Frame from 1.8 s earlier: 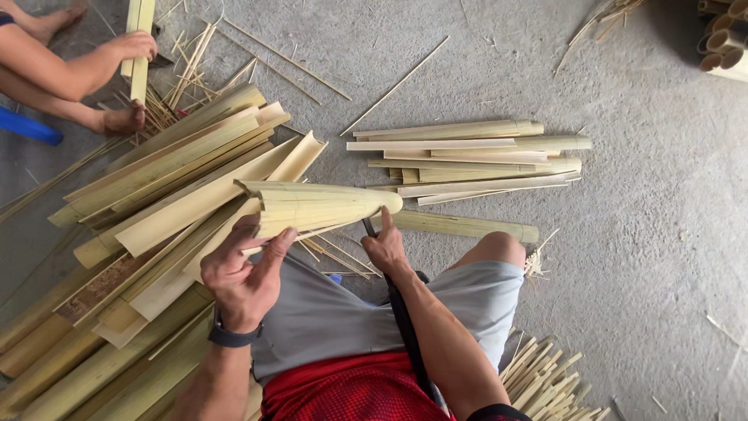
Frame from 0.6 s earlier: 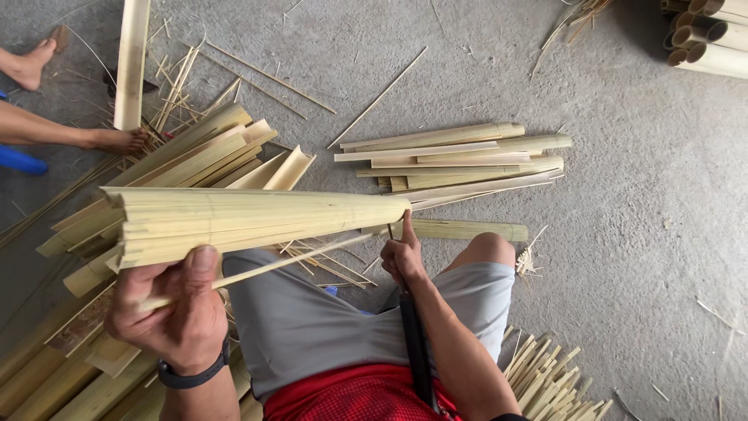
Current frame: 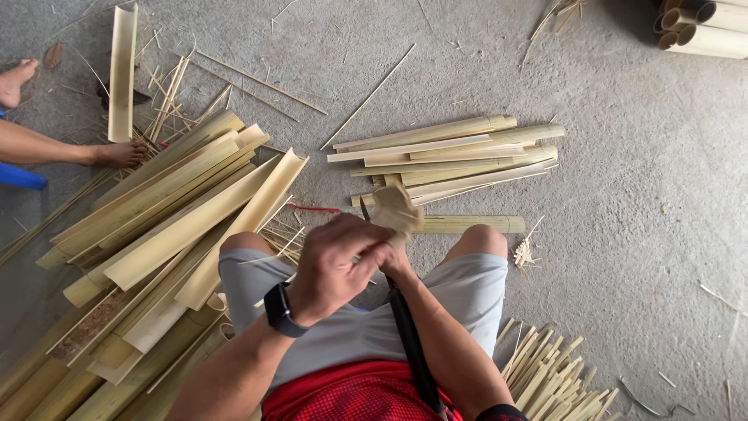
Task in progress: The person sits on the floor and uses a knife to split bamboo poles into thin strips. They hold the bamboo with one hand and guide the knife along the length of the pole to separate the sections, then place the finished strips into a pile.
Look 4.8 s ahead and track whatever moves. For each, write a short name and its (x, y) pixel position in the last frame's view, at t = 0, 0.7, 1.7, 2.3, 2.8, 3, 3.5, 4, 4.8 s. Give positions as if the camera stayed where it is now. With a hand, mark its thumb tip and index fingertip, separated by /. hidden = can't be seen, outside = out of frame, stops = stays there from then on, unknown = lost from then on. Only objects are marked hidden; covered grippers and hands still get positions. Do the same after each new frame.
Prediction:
long knife with black handle: (399, 304) (466, 260) (456, 300) (449, 291) (440, 293) (425, 296) (376, 304) (365, 309) (362, 305)
scored bamboo half-section: (395, 213) (446, 190) (463, 175) stops
thin bamboo sliver: (318, 261) (315, 236) (298, 150) (298, 65) stops
pale bamboo half-section: (245, 222) (245, 222) (245, 222) (243, 213) (238, 204) (249, 187) (297, 216) stops
left hand: (382, 246)/(380, 232) (247, 261)/(244, 263) (203, 204)/(198, 203) (222, 271)/(184, 245) (209, 259)/(181, 233) (253, 213)/(228, 187) (313, 237)/(302, 226) (315, 239)/(307, 228) (308, 238)/(299, 231)
right hand: (369, 241)/(374, 230) (461, 188)/(467, 195) (439, 237)/(435, 219) (422, 240)/(425, 224) (410, 246)/(413, 231) (396, 242)/(395, 226) (353, 277)/(340, 222) (340, 273)/(330, 216) (337, 276)/(324, 219)

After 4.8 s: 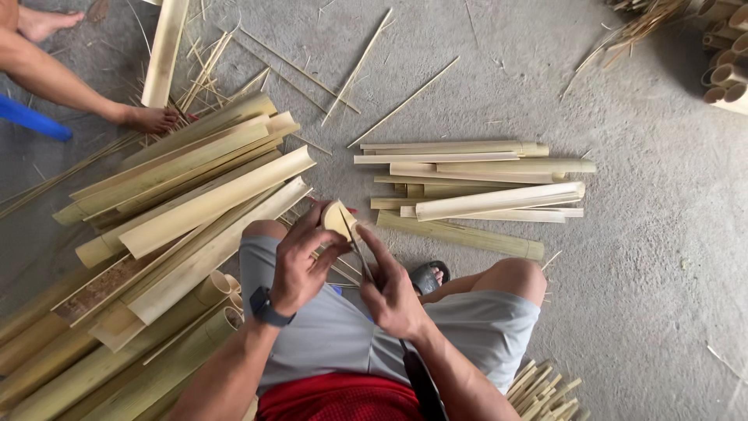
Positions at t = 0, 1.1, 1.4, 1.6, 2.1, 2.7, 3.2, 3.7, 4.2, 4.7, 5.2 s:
pale bamboo half-section: (338, 220) (343, 216) (341, 216) (343, 220) (346, 215) (346, 218) (347, 226) (350, 234) (348, 219) (338, 213) (330, 218)
left hand: (347, 242)/(341, 234) (352, 244)/(352, 233) (352, 245)/(351, 234) (349, 251)/(346, 242) (345, 236)/(345, 229) (356, 244)/(354, 235) (355, 249)/(356, 237) (353, 255)/(352, 246) (350, 243)/(348, 235) stops
right hand: (369, 284)/(364, 224) (371, 287)/(380, 220) (370, 288)/(376, 220) (371, 298)/(375, 225) (375, 280)/(375, 216) (376, 285)/(386, 218) (371, 290)/(383, 221) (373, 299)/(385, 226) (368, 279)/(384, 214) (366, 271)/(374, 216) (369, 278)/(380, 233)

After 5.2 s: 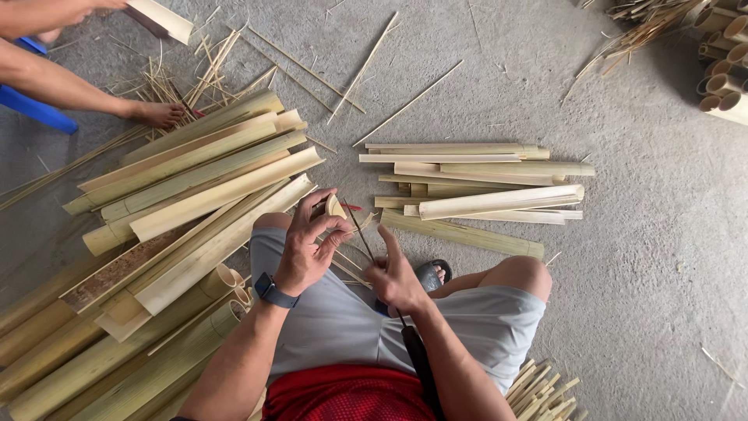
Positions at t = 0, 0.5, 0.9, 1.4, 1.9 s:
long knife with black handle: (399, 310) (405, 323) (451, 304) (397, 301) (386, 300)
pale bamboo half-section: (334, 210) (358, 226) (328, 212) (336, 223) (340, 225)
narrow bamboo strip: (366, 222) (392, 232) (465, 189) (442, 218) (442, 218)
left hand: (348, 232)/(348, 226) (371, 247)/(367, 240) (352, 239)/(352, 233) (355, 248)/(355, 242) (354, 250)/(358, 238)
right hand: (371, 270)/(382, 228) (379, 270)/(393, 229) (440, 240)/(458, 219) (377, 273)/(380, 227) (367, 277)/(369, 229)

